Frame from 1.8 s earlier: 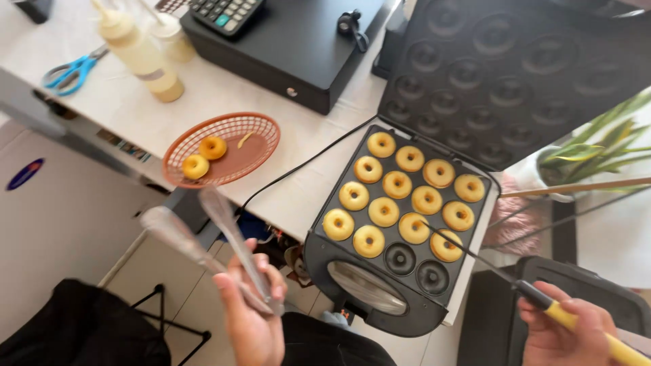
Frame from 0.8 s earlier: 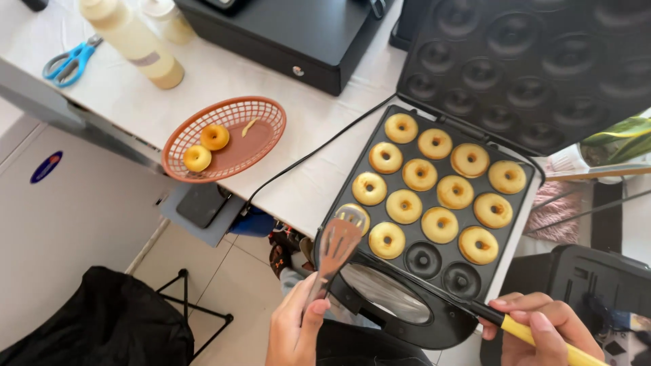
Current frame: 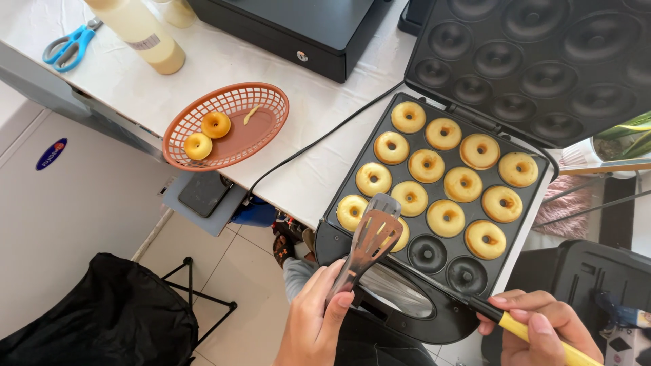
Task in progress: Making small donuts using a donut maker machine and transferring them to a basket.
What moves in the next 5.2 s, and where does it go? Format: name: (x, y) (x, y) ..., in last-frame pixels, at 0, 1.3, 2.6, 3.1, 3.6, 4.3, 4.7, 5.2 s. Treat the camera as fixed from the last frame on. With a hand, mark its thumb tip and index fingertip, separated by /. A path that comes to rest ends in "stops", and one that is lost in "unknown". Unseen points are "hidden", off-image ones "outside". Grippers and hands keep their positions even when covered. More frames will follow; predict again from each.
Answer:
metal slotted tongs: (358, 256) (352, 253) (352, 248) (347, 251) (346, 258) stops
yellow-handled knife: (480, 307) (479, 319) hidden hidden (449, 312) (483, 298) (473, 304) (472, 300)
left hand: (346, 290)/(344, 265) (341, 286)/(337, 261) (340, 284)/(336, 257) (337, 285)/(333, 262) (334, 291)/(333, 267) stops
right hand: (541, 319)/(521, 321) (536, 336)/(528, 333) unknown

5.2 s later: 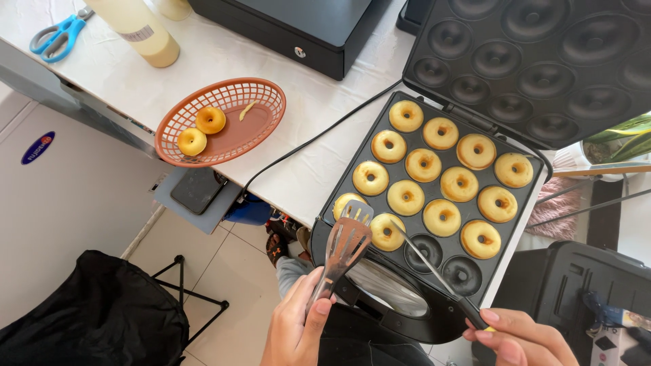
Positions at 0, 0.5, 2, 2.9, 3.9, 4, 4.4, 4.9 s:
metal slotted tongs: (336, 262) (333, 259) (346, 263) (314, 265) (327, 245) stops
yellow-handled knife: (464, 305) (459, 296) (462, 316) (441, 314) (421, 323) (418, 319) (429, 320) (428, 324)
left hand: (325, 297)/(322, 271) (323, 293)/(320, 269) (332, 296)/(330, 266) (306, 294)/(301, 243) (314, 274)/(310, 231) (317, 276)/(313, 234) (313, 274)/(309, 236) (310, 275)/(312, 243)
right hand: (511, 344)/(494, 332) (506, 322)/(495, 318) (481, 346)/(484, 343) (469, 336)/(458, 330) (439, 343)/(430, 341) (439, 342)/(430, 340) (454, 345)/(441, 344) (460, 356)/(443, 352)

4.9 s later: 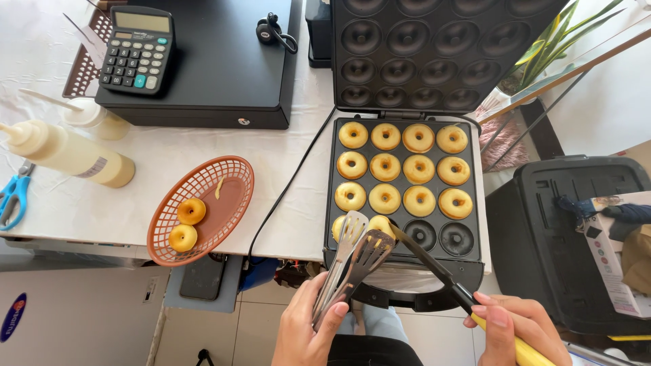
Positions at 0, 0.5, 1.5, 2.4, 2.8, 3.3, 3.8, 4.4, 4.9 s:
metal slotted tongs: (347, 270) (333, 273) (357, 269) (336, 272) (339, 274) (347, 275) (345, 280) (332, 289) (259, 279)
yellow-handled knife: (460, 294) (432, 296) (481, 303) (436, 278) (463, 270) (430, 282) (427, 291) (435, 278) (371, 280)
small golden donut: (381, 229) (361, 228) (384, 233) (357, 225) (360, 227) (362, 226) (352, 250) (338, 248) (269, 240)
left hand: (344, 302)/(330, 273) (331, 305)/(320, 280) (356, 298)/(339, 271) (330, 303)/(324, 281) (333, 306)/(330, 287) (343, 310)/(338, 290) (346, 317)/(338, 297) (333, 331)/(338, 298) (252, 317)/(275, 291)
right hand: (497, 308)/(483, 311) (470, 317)/(453, 312) (532, 318)/(514, 316) (479, 288)/(463, 283) (504, 289)/(492, 279) (444, 312)/(452, 298) (444, 316)/(451, 301) (459, 305)/(467, 292) (390, 304)/(402, 289)

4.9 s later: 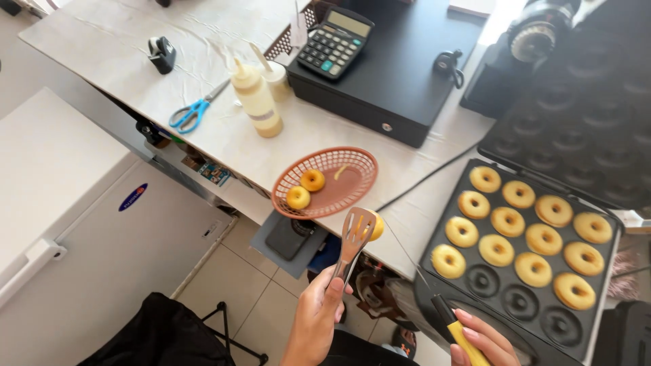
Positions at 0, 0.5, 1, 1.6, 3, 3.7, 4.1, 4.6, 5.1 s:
metal slotted tongs: (348, 252) (310, 214) (308, 208) (306, 207) (307, 207) (273, 206) (285, 208) (288, 212) (286, 214)
yellow-handled knife: (441, 307) (375, 264) (359, 253) (341, 254) (369, 225) (337, 240) (335, 240) (330, 237) (369, 212)
small golden donut: (370, 225) (326, 195) (322, 193) (316, 196) (329, 193) (319, 200) stops
left hand: (337, 278)/(351, 270) (299, 229)/(305, 228) (295, 221)/(301, 226) (288, 218)/(287, 220) (290, 219)/(287, 215) (256, 215)/(258, 218) (268, 220)/(269, 215) (270, 223)/(270, 219) (269, 223)/(271, 222)
right hand: (452, 338)/(472, 330) (386, 292)/(393, 290) (368, 281)/(372, 279) (350, 279)/(351, 277) (378, 254)/(381, 256) (352, 271)/(355, 274) (348, 271)/(348, 275) (343, 268)/(339, 267) (390, 226)/(390, 223)

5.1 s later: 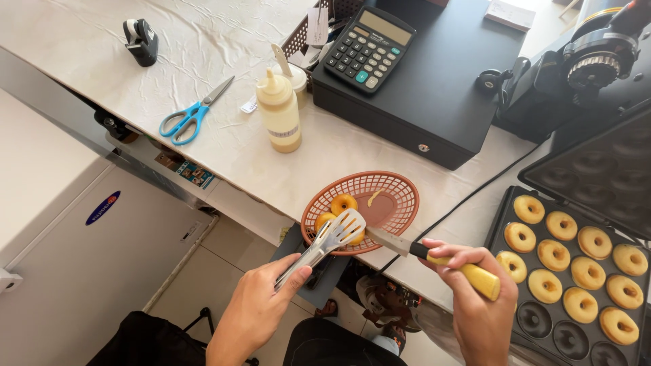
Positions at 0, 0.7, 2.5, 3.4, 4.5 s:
metal slotted tongs: (320, 248) (305, 238) (494, 268) (453, 293) (454, 293)
yellow-handled knife: (420, 250) (432, 256) hidden outside outside
left hand: (308, 265)/(298, 254) (295, 256)/(282, 248) (479, 312)/(466, 261) (453, 322)/(425, 283) (454, 319)/(429, 280)
right hand: (445, 266)/(450, 267) (459, 269)/(463, 270) unknown

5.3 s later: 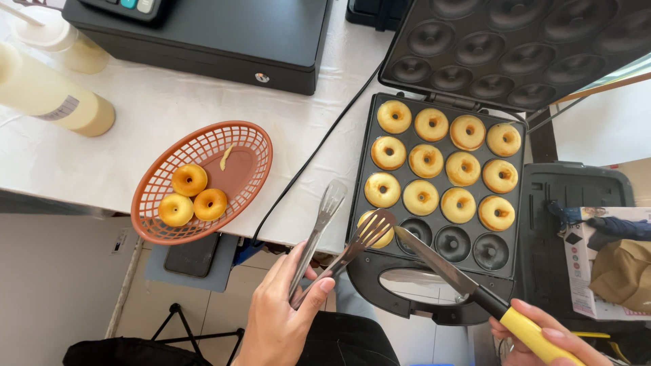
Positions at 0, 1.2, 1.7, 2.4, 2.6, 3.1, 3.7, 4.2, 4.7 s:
metal slotted tongs: (329, 247) (327, 255) (313, 246) (316, 247) stops
yellow-handled knife: (486, 299) (498, 289) (463, 293) (466, 290) (467, 292) (465, 291) (462, 299) (463, 304) (472, 309)
left hand: (329, 281)/(305, 242) (326, 288)/(306, 248) (313, 280)/(292, 243) (316, 281)/(294, 243) (316, 280)/(294, 244) (316, 282)/(295, 245) stops
right hand: (554, 332)/(518, 309) (569, 317)/(526, 296) (528, 320)/(504, 301) (531, 314)/(501, 294) (533, 317)/(502, 299) (533, 315)/(503, 297) (527, 331)/(495, 302) (528, 338)/(498, 314) (535, 336)/(503, 315)

